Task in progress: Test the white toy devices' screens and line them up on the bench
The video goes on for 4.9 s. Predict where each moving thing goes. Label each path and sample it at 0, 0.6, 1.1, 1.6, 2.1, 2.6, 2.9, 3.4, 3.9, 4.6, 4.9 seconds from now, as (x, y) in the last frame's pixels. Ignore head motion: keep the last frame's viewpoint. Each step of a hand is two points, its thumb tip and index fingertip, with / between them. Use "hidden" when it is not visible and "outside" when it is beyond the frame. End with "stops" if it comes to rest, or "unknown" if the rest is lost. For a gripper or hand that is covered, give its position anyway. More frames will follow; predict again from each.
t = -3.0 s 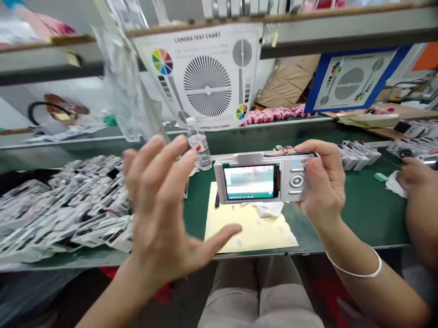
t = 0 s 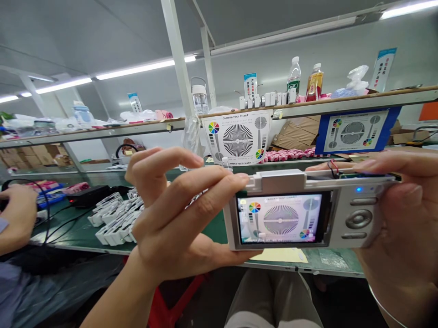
white toy camera: (305, 213) (293, 199) (259, 203) (261, 211) stops
left hand: (270, 240)/(247, 179) (260, 215)/(245, 173) (251, 208)/(249, 194) (253, 215)/(252, 202) (254, 219)/(252, 204) stops
right hand: (411, 177)/(371, 167) (373, 176)/(346, 160) (267, 206)/(264, 194) (270, 216)/(265, 204) (270, 214)/(265, 204) (270, 212)/(265, 205) (271, 212)/(265, 205) (271, 214)/(266, 206) (272, 214)/(266, 205) (273, 217)/(266, 205) (269, 213)/(266, 205)

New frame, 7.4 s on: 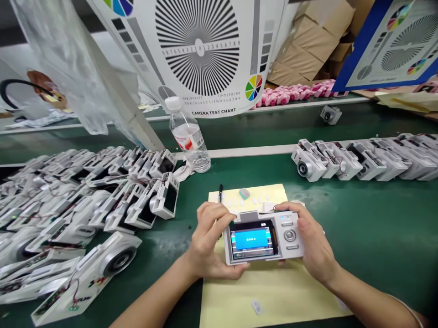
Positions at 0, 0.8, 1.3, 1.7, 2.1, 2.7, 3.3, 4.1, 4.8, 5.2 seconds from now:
white toy camera: (264, 239) (252, 238) (252, 247) (263, 251) (274, 249) (270, 235) (280, 238) (248, 219) (240, 221) (263, 221)
left hand: (246, 260)/(238, 219) (246, 250)/(234, 215) (247, 249)/(236, 216) (250, 251)/(239, 217) (253, 257)/(239, 221) (255, 262)/(241, 223) (246, 273)/(258, 224) (234, 252)/(235, 220) (244, 244)/(235, 214) (245, 242)/(238, 212)
right hand: (296, 217)/(277, 210) (279, 236)/(273, 205) (280, 222)/(272, 204) (289, 209)/(270, 208) (295, 204)/(271, 209) (295, 212)/(273, 215) (286, 289)/(282, 213) (286, 228)/(269, 201) (285, 218)/(276, 187) (290, 216)/(278, 187)

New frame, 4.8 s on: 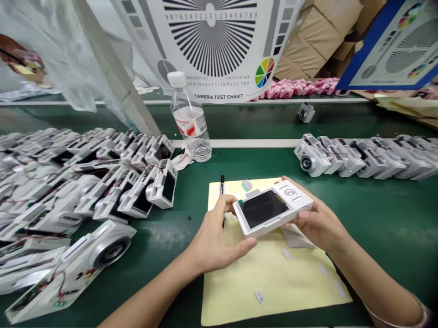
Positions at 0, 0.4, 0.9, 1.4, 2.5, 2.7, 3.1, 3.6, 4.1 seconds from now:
white toy camera: (272, 208) (271, 206) (269, 207) (255, 196) (251, 112) (230, 121) stops
white toy camera: (311, 157) (311, 157) (311, 157) (311, 157) (311, 157) (311, 157) (315, 153) (278, 155) (244, 201)
small black memory card: hidden hidden hidden hidden hidden hidden hidden (292, 188) (289, 210)
left hand: (253, 236)/(242, 205) (252, 233)/(244, 203) (251, 229)/(242, 201) (241, 214)/(239, 192) (255, 121)/(252, 114) (271, 126)/(267, 114) (328, 171)/(315, 134) (275, 150)/(278, 149) (226, 181)/(251, 184)
right hand: (297, 211)/(284, 180) (302, 208)/(287, 179) (299, 205)/(287, 181) (287, 191)/(282, 196) unknown

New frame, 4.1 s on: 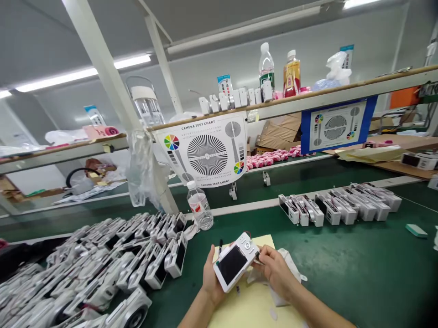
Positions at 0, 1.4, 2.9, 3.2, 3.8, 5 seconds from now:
white toy camera: (236, 261) (245, 271) (247, 281) (247, 283) (255, 271) (254, 285)
left hand: (220, 244)/(237, 244) (223, 256)/(244, 259) (220, 255)/(244, 259) (217, 252)/(243, 256) (248, 286)/(235, 249) (249, 308)/(234, 263)
right hand: (258, 253)/(265, 261) (259, 258)/(251, 242) (260, 254)/(249, 252) (259, 255)/(250, 260) (265, 254)/(259, 252) (269, 270)/(261, 263)

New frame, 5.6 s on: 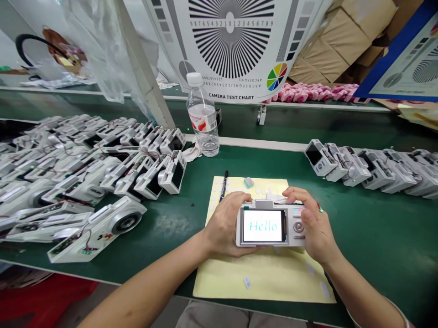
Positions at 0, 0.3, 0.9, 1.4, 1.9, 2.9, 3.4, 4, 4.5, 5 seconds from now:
white toy camera: (271, 225) (271, 224) (271, 218) (267, 208) (257, 216) (263, 201) stops
left hand: (264, 247)/(256, 199) (265, 246)/(256, 199) (266, 240)/(253, 196) (264, 232)/(248, 191) (269, 246)/(242, 196) (256, 215)/(246, 186) (257, 215)/(246, 186) (253, 213)/(245, 184) stops
right hand: (304, 209)/(286, 204) (306, 208)/(285, 204) (302, 207)/(287, 189) (289, 215)/(288, 185) (275, 214)/(264, 189) (280, 206)/(280, 184) (281, 205)/(280, 180) stops

